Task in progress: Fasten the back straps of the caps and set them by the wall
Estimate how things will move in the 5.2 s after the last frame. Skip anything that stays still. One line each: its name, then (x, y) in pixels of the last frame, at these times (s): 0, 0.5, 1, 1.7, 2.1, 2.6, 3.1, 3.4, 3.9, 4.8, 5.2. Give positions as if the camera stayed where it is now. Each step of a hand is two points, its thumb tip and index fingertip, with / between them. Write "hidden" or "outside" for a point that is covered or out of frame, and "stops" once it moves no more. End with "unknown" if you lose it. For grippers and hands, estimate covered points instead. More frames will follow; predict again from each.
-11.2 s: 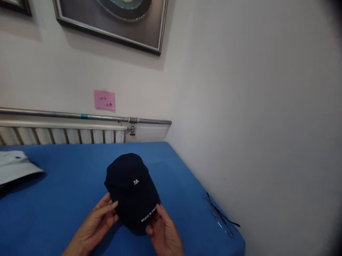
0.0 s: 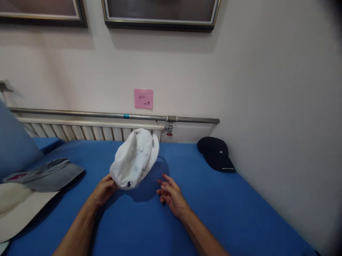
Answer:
white cap with brass buckle: (135, 158) (159, 207) (165, 199) (153, 205) (153, 203) (153, 207) (149, 210) (147, 204) (150, 203) stops
left hand: (117, 186)/(119, 178) (128, 172)/(127, 168) (156, 210)/(161, 192) (133, 205)/(133, 208) (140, 213)/(144, 212) (141, 199)/(142, 200) (142, 200)/(142, 204) (145, 205)/(143, 208) (152, 209)/(151, 210) (146, 202)/(145, 208) (148, 207)/(148, 213)
right hand: (162, 185)/(161, 175) (164, 189)/(163, 186) (171, 188)/(170, 180) (168, 186)/(166, 186) (150, 211)/(143, 220) (184, 227)/(173, 228) (186, 252)/(172, 244) (176, 188)/(169, 188) (166, 204)/(160, 209) (160, 207)/(160, 213) (159, 209)/(159, 216)

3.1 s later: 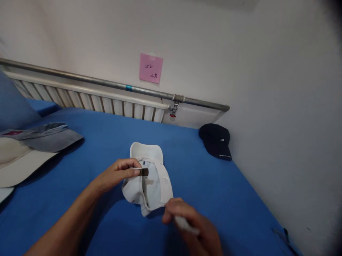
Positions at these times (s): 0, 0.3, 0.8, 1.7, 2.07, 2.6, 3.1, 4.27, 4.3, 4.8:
left hand: (140, 171)/(139, 174) (143, 175)/(139, 178) (149, 180)/(147, 180) (143, 173)/(141, 177) (145, 177)/(144, 182) (146, 178)/(146, 183) (147, 180)/(147, 181) (149, 187)/(148, 179) (150, 186)/(148, 179) (153, 191)/(154, 179)
right hand: (178, 217)/(167, 211) (176, 164)/(169, 163) (163, 177)/(156, 180) (157, 178)/(156, 183) (155, 180)/(155, 186) (153, 182)/(154, 187) (151, 182)/(153, 188) (152, 183)/(152, 188) (152, 183)/(152, 188) (156, 185)/(157, 190)

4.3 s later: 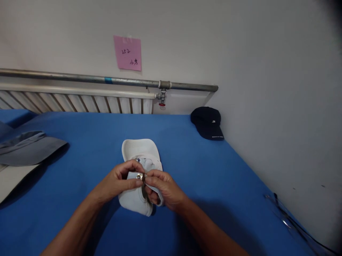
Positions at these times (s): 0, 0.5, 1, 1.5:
left hand: (143, 181)/(141, 174) (147, 186)/(147, 173) (149, 183)/(149, 173) (150, 183)/(149, 175)

